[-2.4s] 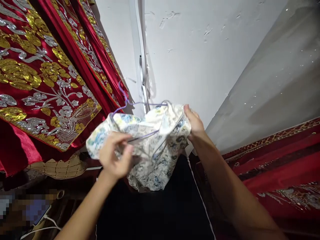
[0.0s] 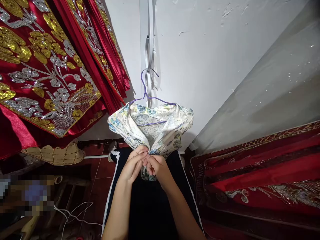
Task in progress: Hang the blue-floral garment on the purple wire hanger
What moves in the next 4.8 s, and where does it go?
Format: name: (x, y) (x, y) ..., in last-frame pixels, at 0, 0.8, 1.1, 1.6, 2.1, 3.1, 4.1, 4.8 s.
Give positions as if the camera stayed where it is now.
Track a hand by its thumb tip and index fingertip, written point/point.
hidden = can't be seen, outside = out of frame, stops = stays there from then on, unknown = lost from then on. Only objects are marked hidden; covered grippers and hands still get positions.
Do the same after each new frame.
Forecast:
blue-floral white garment: (150, 133) (148, 131) (145, 134) (147, 140) (139, 131) (152, 165) (159, 158) (145, 156)
left hand: (147, 152)/(148, 151) (149, 153)/(148, 159) (149, 158)/(147, 164) (152, 113)/(155, 115) (89, 123)/(91, 126) (152, 143)/(153, 150) (156, 151)/(159, 142) (122, 160)/(120, 163)
right hand: (146, 154)/(145, 166) (152, 139)/(152, 148) (162, 104)/(162, 113) (157, 114)/(154, 129) (151, 140)/(153, 153) (156, 149)/(142, 144) (156, 129)/(148, 131) (158, 122)/(163, 130)

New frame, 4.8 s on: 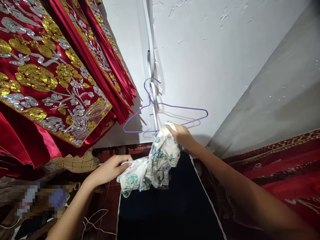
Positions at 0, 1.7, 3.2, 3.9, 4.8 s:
blue-floral white garment: (155, 162) (162, 143) (148, 137) (145, 142) (160, 139)
purple wire hanger: (159, 116) (150, 110) (155, 105) (156, 112) (156, 112)
left hand: (133, 167)/(131, 169) (131, 121)/(128, 115) unknown
right hand: (166, 126)/(172, 134) (226, 119)/(202, 117) (180, 129)/(183, 101) (158, 158)/(160, 166) (168, 151)/(166, 157)

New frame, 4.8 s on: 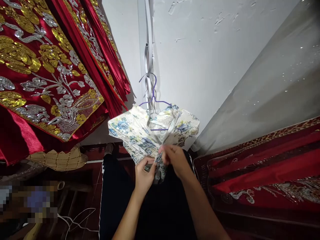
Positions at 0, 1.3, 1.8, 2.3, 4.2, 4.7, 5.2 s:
blue-floral white garment: (153, 135) (148, 140) (168, 147) (167, 159) (168, 143) (158, 138) (158, 190)
purple wire hanger: (154, 110) (154, 110) (154, 110) (154, 110) (153, 105) (153, 101) (143, 141)
right hand: (160, 147)/(158, 153) (145, 169)/(148, 180) (176, 152)/(152, 155) (174, 142)/(169, 132) unknown

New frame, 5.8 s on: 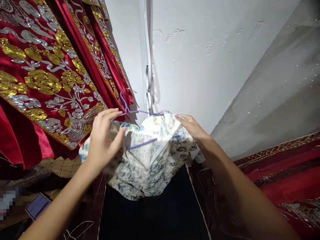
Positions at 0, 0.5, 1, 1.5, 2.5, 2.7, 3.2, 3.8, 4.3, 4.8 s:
blue-floral white garment: (147, 155) (157, 149) (150, 143) (154, 148) (161, 144) (165, 147) (147, 161) (153, 173) (148, 160) (147, 158)
purple wire hanger: (136, 123) (154, 125) stops
left hand: (126, 130)/(125, 118) (156, 167)/(156, 167) (154, 171)/(160, 168) (148, 132)/(138, 130) (150, 154)/(150, 148) (145, 134)/(134, 126) (116, 139)/(115, 140) (145, 169)/(151, 158) (121, 160)/(115, 159) (121, 134)/(125, 127)
right hand: (174, 117)/(171, 121) (199, 131)/(194, 131) (155, 173)/(155, 171) (155, 169)/(155, 171) (209, 115)/(205, 121) (229, 138)/(231, 139) (181, 152)/(180, 150) (148, 160)/(148, 160) (168, 134)/(164, 126) (169, 143)/(172, 147)

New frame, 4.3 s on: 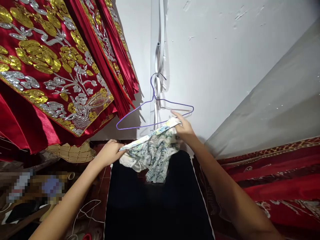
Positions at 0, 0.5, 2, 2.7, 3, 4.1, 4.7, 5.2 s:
blue-floral white garment: (154, 150) (154, 149) (157, 133) (112, 185) (150, 150) (147, 135) (154, 136) (156, 135)
purple wire hanger: (155, 111) (161, 115) (144, 96) (122, 146) (165, 127) (159, 110) stops
left hand: (127, 149)/(120, 148) (126, 123)/(130, 116) (109, 106)/(121, 114) (129, 108)/(157, 119) (124, 136)/(131, 137) (143, 153)/(144, 150) (144, 158)/(146, 157) (159, 163)/(160, 165)
right hand: (177, 125)/(172, 117) (177, 134)/(180, 138) (271, 86)/(212, 94) (160, 147)/(158, 123) (188, 142)/(192, 125) (153, 155)/(154, 165) (156, 158)/(159, 170) (158, 163)/(156, 169)

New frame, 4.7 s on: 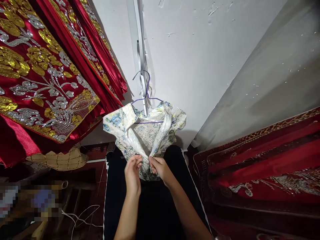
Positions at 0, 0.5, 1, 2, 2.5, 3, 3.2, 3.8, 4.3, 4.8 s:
blue-floral white garment: (145, 135) (147, 134) (147, 137) (147, 132) (166, 143) (143, 169) (153, 165) (145, 150) (143, 148) (158, 146)
purple wire hanger: (147, 109) (147, 109) (147, 109) (147, 109) (147, 109) (147, 109) (147, 109) (147, 109) (158, 115) (161, 107)
left hand: (137, 158)/(139, 157) (151, 161)/(153, 163) (160, 162)/(162, 167) unknown
right hand: (149, 157)/(152, 168) (151, 162)/(149, 168) (160, 114)/(157, 119) (147, 148)/(146, 156) (184, 147)/(183, 148) (143, 160)/(141, 161) (153, 152)/(157, 154) (170, 132)/(175, 135) (166, 142)/(166, 144) (185, 134)/(186, 117)

